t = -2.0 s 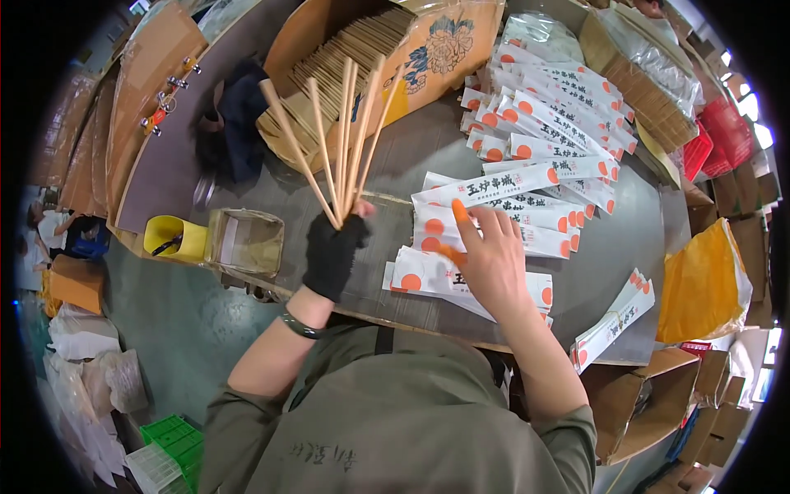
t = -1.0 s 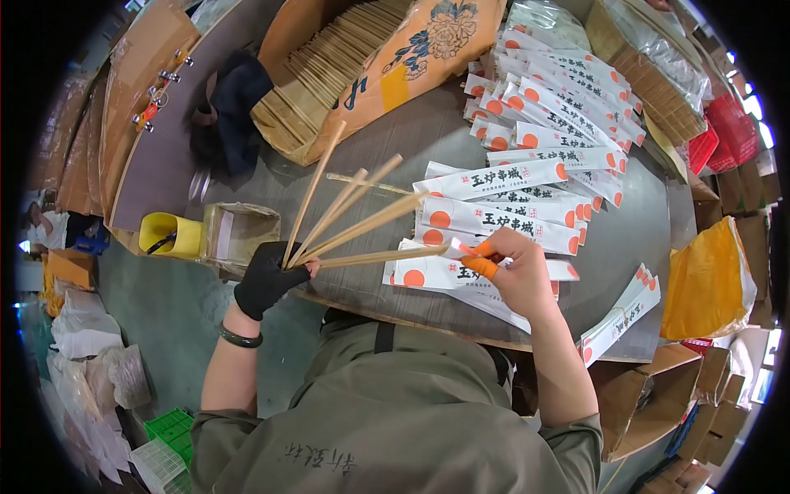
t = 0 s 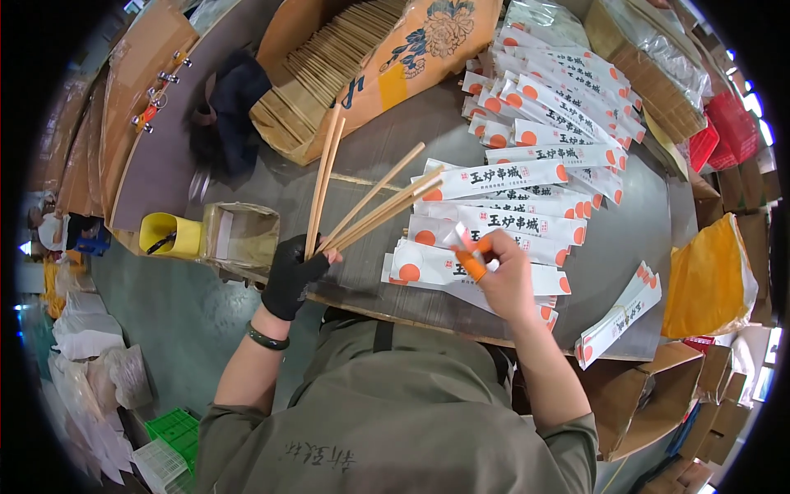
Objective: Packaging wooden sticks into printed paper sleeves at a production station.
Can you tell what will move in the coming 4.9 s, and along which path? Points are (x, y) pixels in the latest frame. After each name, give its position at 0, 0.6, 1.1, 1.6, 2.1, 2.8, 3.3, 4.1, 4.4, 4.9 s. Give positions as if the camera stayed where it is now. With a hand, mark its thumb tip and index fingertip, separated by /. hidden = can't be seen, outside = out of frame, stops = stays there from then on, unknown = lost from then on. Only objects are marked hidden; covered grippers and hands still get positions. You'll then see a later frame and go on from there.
small bunch of wooden chopsticks: (348, 204) (347, 176) (363, 161) (343, 202) (335, 214) (358, 165) (374, 197) (370, 263) hidden hidden
printed paper sleeve: (506, 262) (493, 254) (497, 189) (497, 189) (497, 189) (497, 189) (497, 189) (497, 189) hidden hidden
printed paper sleeve: hidden (472, 272) (476, 269) (508, 259) (514, 261) (503, 200) (504, 207) (504, 207) (504, 207) hidden
printed paper sleeve: hidden hidden hidden hidden hidden (474, 272) (479, 278) (507, 265) (485, 199) hidden
left hand: (331, 251)/(331, 248) (338, 247)/(345, 242) (354, 213)/(362, 210) (332, 249)/(337, 240) (312, 259)/(315, 254) (353, 210)/(362, 210) (335, 251)/(343, 254) (326, 270)/(329, 258) (391, 208)/(384, 161) (335, 81)/(312, 101)
right hand: (460, 257)/(474, 260) (447, 269)/(449, 258) (442, 293)/(435, 274) (466, 256)/(479, 256) (473, 259)/(486, 258) (453, 258)/(452, 233) (443, 286)/(446, 278) (461, 268)/(464, 258) (448, 223)/(441, 200) (524, 184)/(524, 151)

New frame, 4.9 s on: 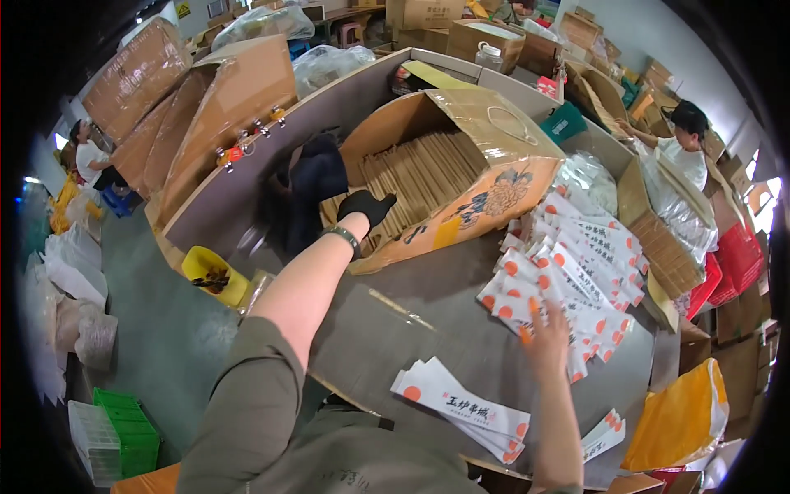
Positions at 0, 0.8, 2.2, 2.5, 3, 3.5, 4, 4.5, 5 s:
large bunch of wooden chopsticks: (368, 222) (364, 185) (408, 326) (368, 276) (373, 277) (374, 278) (365, 307) (393, 261) (384, 276)
printed paper sleeve: (463, 403) (463, 403) (463, 403) (463, 403) (469, 402) (471, 404) (501, 393) (494, 362) (494, 362)
left hand: (396, 198)/(370, 204) (373, 184)/(375, 181) (401, 361)/(398, 335) (385, 354)/(403, 327) (390, 347)/(396, 325) (370, 342)/(365, 326) (338, 344)/(334, 321) (388, 326)/(382, 308) (379, 338)/(375, 329)
right hand: (526, 333)/(534, 306) (473, 369)/(478, 358) (355, 343)/(387, 295) (403, 372)/(433, 318) (443, 412)/(441, 395) (440, 404)/(444, 399) (474, 384)/(484, 388) (446, 385)/(459, 357) (437, 413)/(439, 405)

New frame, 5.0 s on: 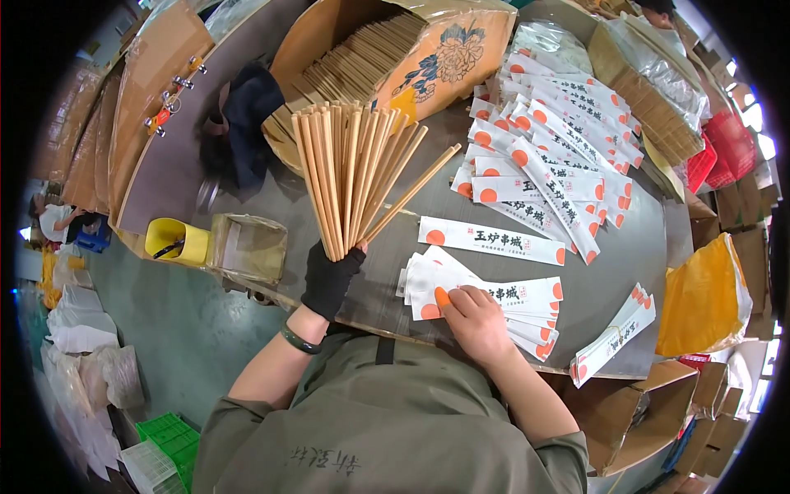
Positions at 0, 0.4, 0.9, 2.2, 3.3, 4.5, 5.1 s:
large bunch of wooden chopsticks: (349, 179) (347, 188) (371, 176) (349, 202) (362, 169) (351, 169) (361, 202)
printed paper sleeve: (486, 298) (504, 283) (502, 276) hidden hidden hidden hidden
printed paper sleeve: hidden hidden (483, 298) (521, 286) (488, 238) (488, 238) hidden
printed paper sleeve: hidden hidden hidden (475, 291) (495, 302) (505, 232) (505, 232)
printed paper sleeve: hidden hidden hidden hidden hidden (487, 302) (521, 282)
left hand: (362, 247)/(356, 239) (339, 263)/(333, 251) (361, 262)/(358, 243) (322, 249)/(313, 232) (363, 239)/(356, 231) (362, 238)/(360, 235) (328, 252)/(314, 233)
right hand: (447, 317)/(447, 306) (459, 278)/(472, 278) (438, 288)/(439, 272) (483, 278)/(494, 281) (448, 304)/(454, 300) (446, 308)/(442, 297) (485, 273)/(498, 274)

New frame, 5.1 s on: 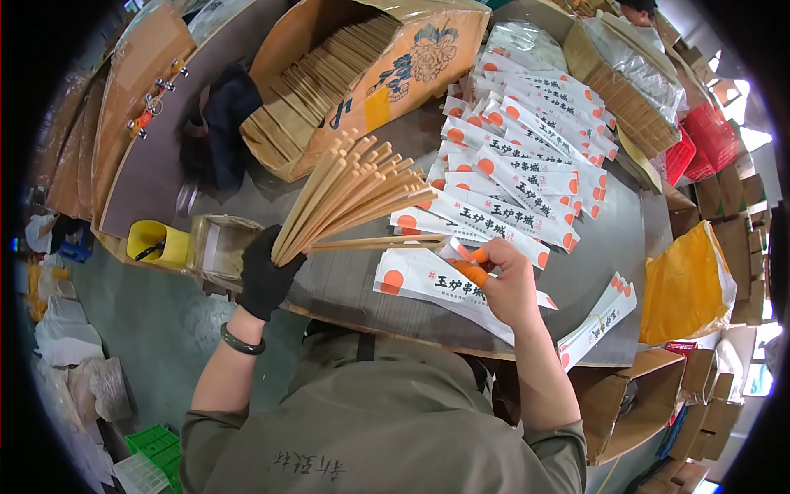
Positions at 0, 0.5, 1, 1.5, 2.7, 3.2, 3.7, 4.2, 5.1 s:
large bunch of wooden chopsticks: (336, 200) (347, 214) (356, 157) (329, 174) (326, 202) (335, 219) (364, 162) (336, 184) (336, 200)
printed paper sleeve: (496, 272) (507, 273) (476, 271) (487, 232) stops
printed paper sleeve: hidden hidden hidden (461, 292) (491, 283) (486, 278) (491, 251) stops
printed paper sleeve: hidden hidden hidden hidden hidden hidden (456, 286) (495, 272) (497, 279)
left hand: (304, 251)/(291, 232) (299, 254)/(289, 228) (370, 248)/(374, 239) (335, 238)/(326, 229) (299, 256)/(287, 237) (303, 261)/(294, 241) (365, 231)/(356, 223) (329, 250)/(323, 236) (306, 267)/(302, 252)
right hand: (461, 266)/(473, 267) (463, 272)/(474, 269) (414, 276)/(421, 270) (426, 302)/(421, 288) (453, 279)/(456, 276) (445, 282)/(449, 269) (420, 301)/(412, 279) (457, 260)/(466, 266) (464, 279)/(470, 271)

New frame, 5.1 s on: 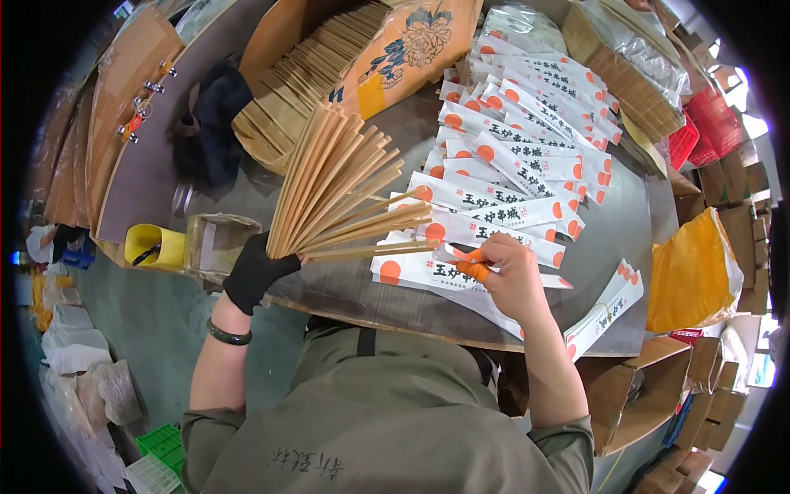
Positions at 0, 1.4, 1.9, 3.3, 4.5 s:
large bunch of wooden chopsticks: (331, 191) (317, 185) (339, 183) (351, 176) (311, 168)
printed paper sleeve: (500, 267) (496, 203) (496, 203) hidden hidden
printed paper sleeve: (447, 274) (494, 255) (470, 257) (492, 225) hidden
printed paper sleeve: hidden hidden hidden (480, 261) (491, 232)
left hand: (303, 261)/(299, 246) (309, 259)/(306, 249) (317, 251)/(313, 233) (339, 252)/(339, 236) (319, 240)/(313, 234)
right hand: (466, 268)/(471, 259) (452, 256)/(466, 256) (445, 267)/(446, 259) (429, 272)/(438, 265) (430, 281)/(437, 273)

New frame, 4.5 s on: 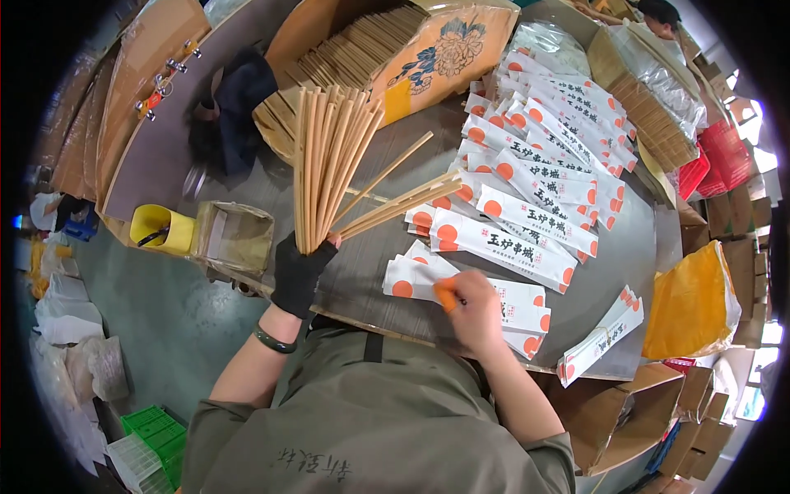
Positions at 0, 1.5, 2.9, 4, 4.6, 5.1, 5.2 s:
large bunch of wooden chopsticks: (331, 167) (339, 164) (341, 185) (347, 160) (357, 192) (351, 149) (355, 157)
printed paper sleeve: (475, 296) (495, 235) hidden hidden hidden hidden hidden
printed paper sleeve: hidden hidden (513, 278) (493, 218) stops
printed paper sleeve: hidden hidden (455, 284) (472, 291) (511, 274) (516, 210) (516, 210)
left hand: (332, 241)/(326, 233) (336, 230)/(333, 228) (320, 256)/(315, 237) (348, 230)/(343, 227) (332, 254)/(326, 237) (351, 220)/(349, 221) (357, 226)/(354, 226)
right hand: (440, 291)/(447, 284) (430, 306)/(430, 294) (477, 265)/(486, 265) (429, 302)/(428, 290) (480, 265)/(487, 260) (435, 297)/(435, 273) (430, 306)/(425, 287)

